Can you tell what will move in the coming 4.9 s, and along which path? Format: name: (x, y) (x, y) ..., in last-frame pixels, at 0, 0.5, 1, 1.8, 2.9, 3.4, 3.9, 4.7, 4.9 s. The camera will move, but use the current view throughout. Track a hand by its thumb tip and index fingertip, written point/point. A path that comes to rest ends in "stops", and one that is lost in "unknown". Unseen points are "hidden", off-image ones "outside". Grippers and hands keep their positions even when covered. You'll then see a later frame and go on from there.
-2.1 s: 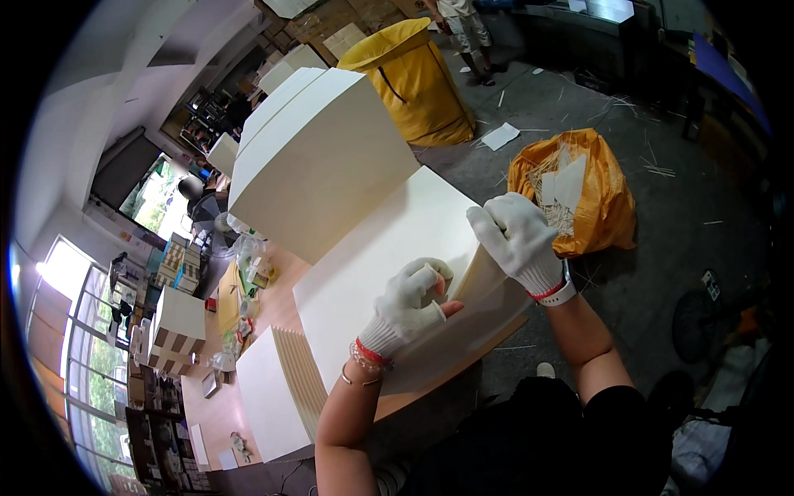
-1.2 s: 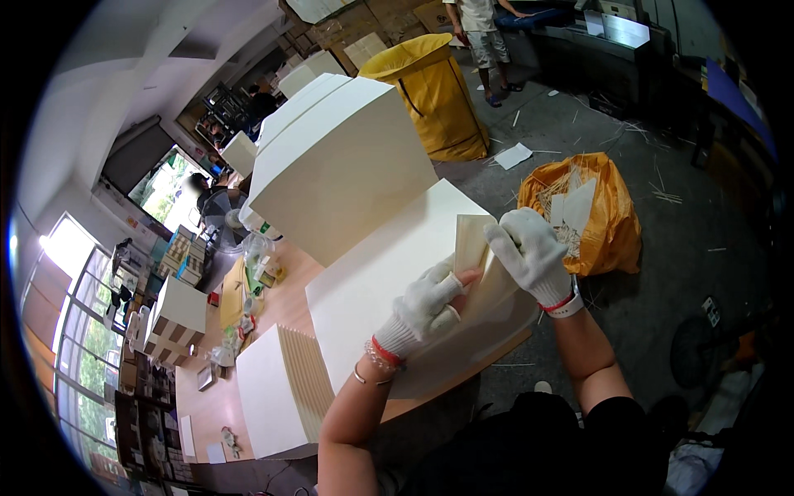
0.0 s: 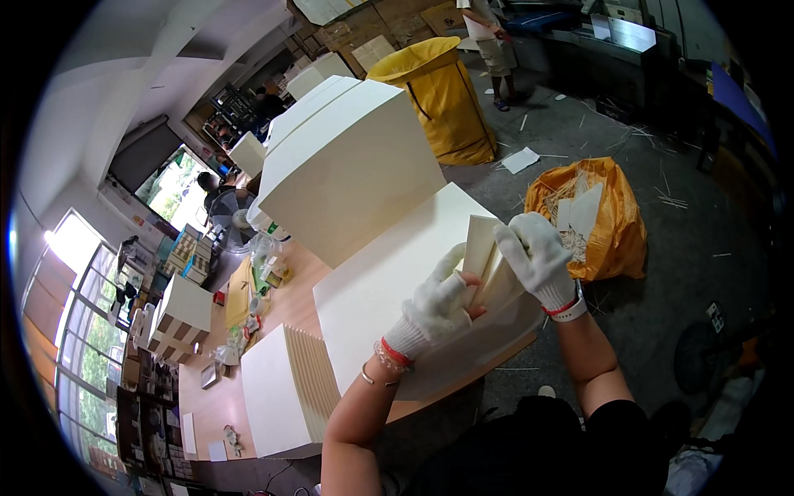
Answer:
bundle of white paper sheets: (399, 275) (399, 277) (399, 277) (398, 277) (400, 277) (261, 254) (243, 300) (237, 354) (275, 385)
left hand: (469, 302)/(482, 274) (473, 304)/(480, 279) (476, 309)/(481, 278) (473, 307)/(477, 280) (489, 291)/(488, 252) (266, 314)/(208, 292) (194, 313)/(175, 305) (253, 346)/(210, 338) (272, 396)/(255, 385)
right hand: (500, 238)/(509, 240) (499, 241)/(511, 242) (498, 237)/(512, 241) (504, 237)/(507, 236) (494, 285)/(485, 270) (461, 301)/(453, 280) (373, 393)/(367, 377) (327, 390)/(317, 373) (305, 388)/(304, 377)

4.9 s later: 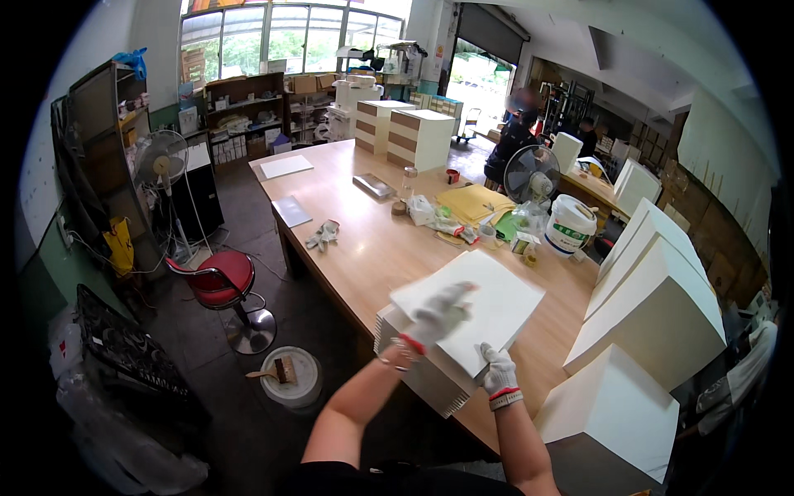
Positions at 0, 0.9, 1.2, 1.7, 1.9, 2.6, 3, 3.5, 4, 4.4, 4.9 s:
left hand: (469, 312)/(473, 289) (372, 318)/(380, 313) (374, 321)/(378, 315) (373, 321)/(377, 313) (363, 318)/(363, 303) (597, 420)/(614, 407) (625, 455)/(630, 451) (633, 448)/(635, 447) (625, 457)/(638, 442) (628, 461)/(646, 447) (627, 456)/(644, 448)
right hand: (487, 345)/(490, 336) (458, 396)/(474, 381) (458, 397)/(473, 381) (449, 404)/(468, 382) (450, 411)/(471, 385) (659, 477)/(662, 473) (659, 462)/(654, 470) (670, 445)/(672, 446) stops

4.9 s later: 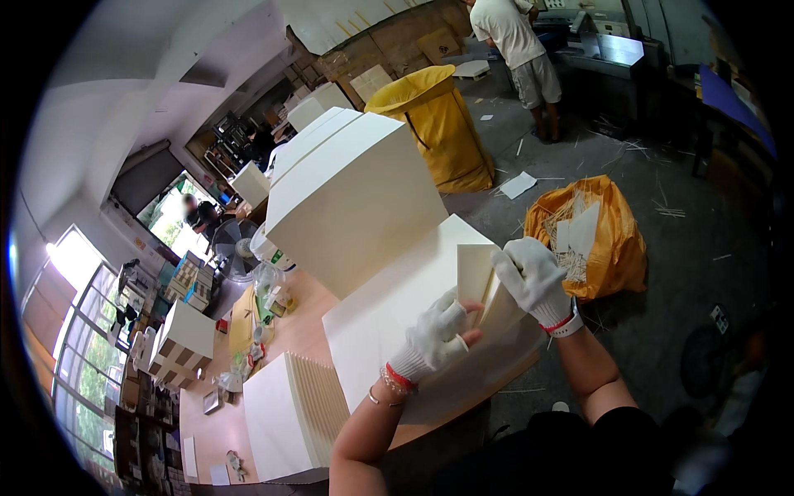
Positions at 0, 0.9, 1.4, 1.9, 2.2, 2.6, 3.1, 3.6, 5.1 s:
bundle of white paper sheets: (404, 300) (406, 298) (405, 299) (405, 299) (406, 298) (405, 299) (406, 299) (405, 300) (232, 336)
left hand: (471, 335)/(477, 305) (470, 332)/(480, 299) (478, 330)/(481, 297) (476, 330)/(482, 299) (477, 331)/(487, 298) (473, 336)/(483, 306) (466, 328)/(482, 308) (475, 329)/(481, 302) (188, 350)/(174, 343)
right hand: (501, 267)/(496, 256) (496, 262)/(508, 266) (503, 263)/(501, 258) (502, 262)/(506, 260) (499, 264)/(506, 263) (501, 265)/(502, 262) (499, 263)/(508, 264) (509, 265)/(505, 255) (379, 417)/(383, 401)

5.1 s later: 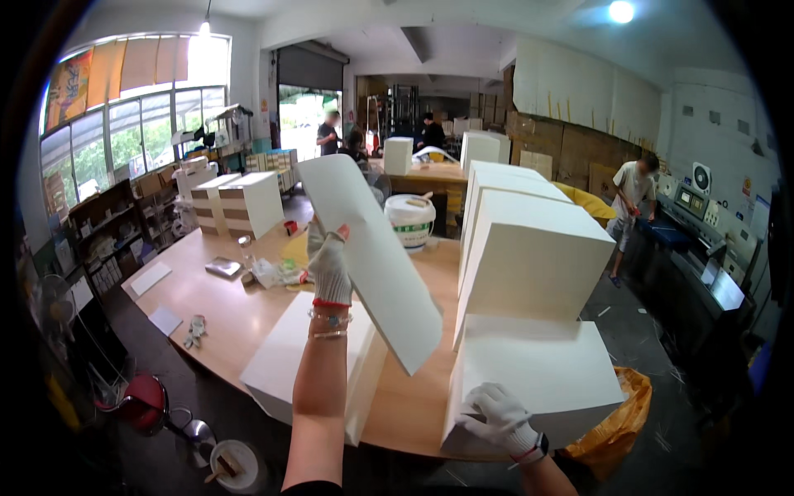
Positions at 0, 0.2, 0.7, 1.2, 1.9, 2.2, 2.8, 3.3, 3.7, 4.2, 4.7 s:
bundle of white paper sheets: (376, 258) (360, 249) (334, 295) (323, 353) (317, 354) (321, 353) stops
left hand: (345, 231)/(330, 211) (358, 267)/(339, 238) (392, 320)/(387, 286) (266, 386)/(267, 373) (257, 389)/(261, 385) (259, 384)/(260, 374) (245, 370)/(242, 358) (491, 400)/(511, 386) (570, 399)/(571, 395) (562, 408)/(565, 390) (564, 408)/(581, 388)
right hand: (461, 418)/(477, 407) (423, 405)/(443, 368) (363, 372)/(369, 354) (353, 420)/(366, 396) (350, 428)/(358, 406) (346, 433)/(355, 402) (351, 449)/(356, 425) (617, 399)/(619, 399) (603, 371)/(609, 371) (609, 376)/(616, 363) (617, 370)/(616, 365)

